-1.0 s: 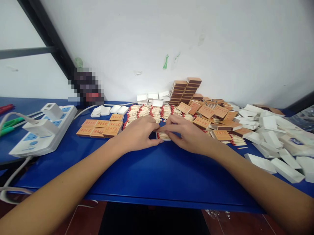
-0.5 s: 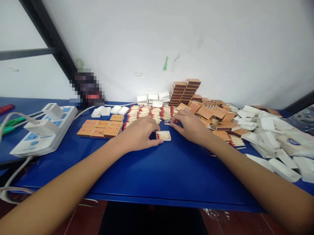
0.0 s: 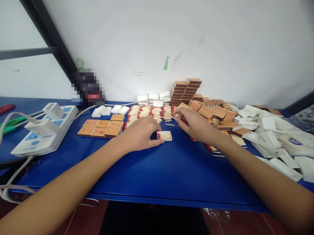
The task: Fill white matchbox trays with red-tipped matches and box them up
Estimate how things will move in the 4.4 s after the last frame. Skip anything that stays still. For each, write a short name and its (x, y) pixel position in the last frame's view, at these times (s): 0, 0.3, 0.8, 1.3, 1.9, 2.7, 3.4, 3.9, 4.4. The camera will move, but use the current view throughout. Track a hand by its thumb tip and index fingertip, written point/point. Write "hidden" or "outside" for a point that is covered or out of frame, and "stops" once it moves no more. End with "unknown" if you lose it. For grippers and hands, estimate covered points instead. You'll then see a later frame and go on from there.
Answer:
red-tipped match: (170, 125) (170, 125) (170, 125) (166, 130) hidden hidden hidden hidden hidden
red-tipped match: hidden hidden hidden hidden hidden (165, 121) (165, 131) hidden hidden
right hand: (177, 119)/(173, 117) (174, 119)/(172, 119) (172, 125)/(174, 126) (171, 128)/(173, 132) (168, 121)/(173, 124) (168, 121)/(172, 124) (168, 131)/(173, 135) (173, 122)/(173, 123) (168, 121)/(169, 123)

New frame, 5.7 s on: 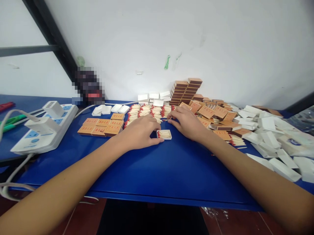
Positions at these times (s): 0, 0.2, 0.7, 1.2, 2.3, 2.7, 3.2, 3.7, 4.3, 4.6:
red-tipped match: (165, 119) (165, 120) (165, 126) hidden hidden hidden hidden hidden hidden hidden
red-tipped match: hidden hidden hidden hidden hidden (167, 120) (166, 121) (164, 132) hidden hidden
right hand: (169, 119)/(169, 121) (169, 119)/(170, 122) (168, 124)/(171, 127) (170, 120)/(168, 119) (166, 130)/(168, 134) (171, 120)/(171, 121) (170, 120)/(171, 124) (167, 129)/(169, 134) (170, 120)/(168, 120) (170, 119)/(169, 120)

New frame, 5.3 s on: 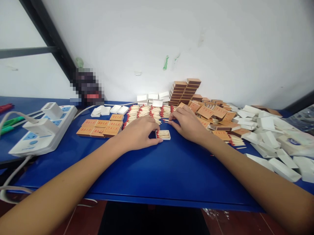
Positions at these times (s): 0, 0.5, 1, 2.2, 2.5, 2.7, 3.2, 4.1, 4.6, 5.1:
red-tipped match: (166, 121) (166, 122) (163, 130) hidden hidden hidden hidden hidden hidden hidden
right hand: (169, 121)/(171, 122) (170, 121)/(172, 124) (168, 128)/(169, 131) (168, 131)/(170, 133) (169, 132)/(172, 135) (169, 132)/(170, 135) (167, 132)/(170, 135) (167, 131)/(166, 133) (166, 133)/(169, 136) (166, 134)/(166, 138)

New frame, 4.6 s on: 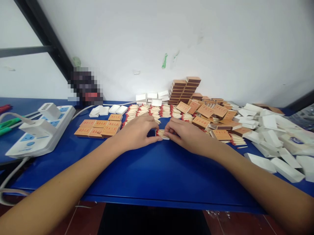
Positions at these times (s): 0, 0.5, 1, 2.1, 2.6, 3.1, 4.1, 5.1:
white matchbox tray with matches: (162, 134) (162, 134) (162, 134) (162, 134) (162, 134) (163, 133) (159, 128) (155, 130)
orange matchbox sleeve: (201, 122) (201, 122) (201, 122) (201, 122) (201, 122) (190, 125) (173, 130) (164, 130)
left hand: (162, 138)/(158, 132) (162, 140)/(158, 133) (162, 137)/(157, 135) (160, 138)/(157, 134) (161, 138)/(158, 131) (160, 138)/(157, 133) (155, 132)/(152, 127) (162, 141)/(161, 126)
right hand: (165, 132)/(169, 135) (165, 134)/(165, 138) (165, 134)/(163, 136) (166, 132)/(160, 135) (170, 127)/(165, 130) unknown

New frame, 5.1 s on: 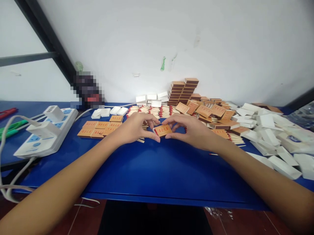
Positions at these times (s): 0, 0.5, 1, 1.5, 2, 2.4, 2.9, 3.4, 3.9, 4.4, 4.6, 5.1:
orange matchbox sleeve: (163, 131) (164, 130) (125, 108) (105, 116) stops
white matchbox tray: (101, 111) (101, 111) (100, 110) (100, 110) (99, 109) (100, 110) (106, 88) (136, 106) (149, 117) (160, 138) (160, 139) (160, 136)
small bunch of red-tipped matches: hidden hidden hidden hidden hidden hidden hidden (139, 141) (159, 135) (166, 128) (166, 128) (165, 130)
left hand: (161, 142)/(160, 127) (164, 142)/(158, 129) (123, 114)/(120, 109) (107, 117)/(102, 115) (104, 112)/(97, 108) (108, 110)/(97, 110) (112, 92)/(108, 94) (142, 107)/(142, 104) (152, 122)/(153, 111) (163, 146)/(164, 132) (160, 147)/(155, 135) (158, 142)/(153, 136)
right hand: (165, 137)/(163, 128) (165, 135)/(161, 127) (172, 121)/(169, 116) (174, 119)/(172, 119) (175, 119)/(173, 122) (176, 118)/(174, 121) (174, 118)/(173, 122) (141, 141)/(145, 142) (164, 134)/(166, 136) (170, 128)/(172, 130) stops

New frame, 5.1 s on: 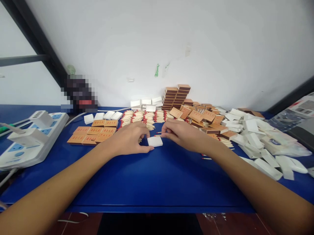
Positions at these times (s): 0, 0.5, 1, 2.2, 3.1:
small bunch of red-tipped matches: (159, 135) (157, 143) hidden hidden hidden
right hand: (163, 134)/(166, 136) (161, 140)/(163, 143) (165, 131)/(168, 134) (213, 158)/(216, 157) (176, 140)/(182, 144)

